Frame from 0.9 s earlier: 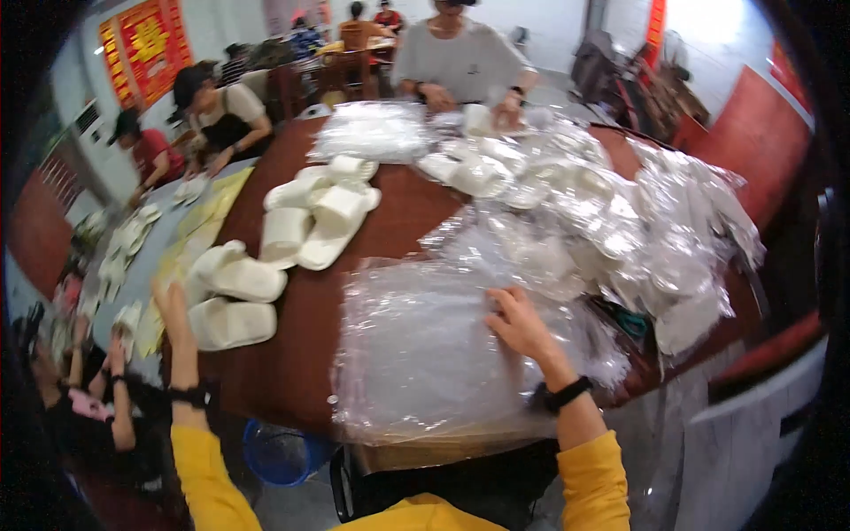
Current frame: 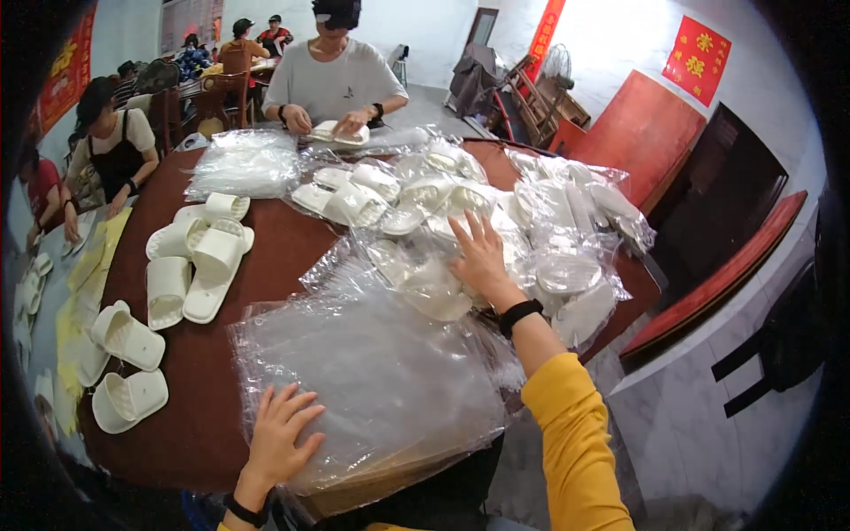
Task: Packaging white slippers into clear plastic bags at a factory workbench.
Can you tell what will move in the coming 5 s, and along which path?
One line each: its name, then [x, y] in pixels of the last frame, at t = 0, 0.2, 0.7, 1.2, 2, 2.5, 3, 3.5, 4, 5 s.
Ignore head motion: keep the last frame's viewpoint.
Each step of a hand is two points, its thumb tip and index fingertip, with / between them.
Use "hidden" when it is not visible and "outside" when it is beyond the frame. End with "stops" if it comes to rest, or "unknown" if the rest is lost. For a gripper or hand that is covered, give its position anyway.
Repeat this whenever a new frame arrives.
pair of white slippers: [489, 228] [463, 234] [493, 219] [347, 393] [334, 390] [341, 393] [340, 389] [362, 394] [370, 402] [199, 352]
clear plastic bag: [489, 223] [464, 223] [497, 180] [333, 398] [295, 404] [298, 409] [297, 402] [329, 400] [341, 406] hidden
left hand: [320, 437]/[318, 411] [326, 438]/[326, 411] [324, 433]/[324, 408] [322, 434]/[316, 397] [247, 377]/[218, 342] [332, 483]/[321, 459] [260, 410]/[279, 387] [325, 366]/[319, 354] [337, 396]/[328, 365] [206, 496]/[153, 461]
right hand: [461, 244]/[456, 224] [493, 191]/[493, 196] [615, 116]/[595, 111] [388, 472]/[356, 438] [453, 325]/[446, 305] [428, 354]/[422, 322] [431, 361]/[424, 331] [436, 360]/[424, 337] [433, 359]/[420, 337] unknown

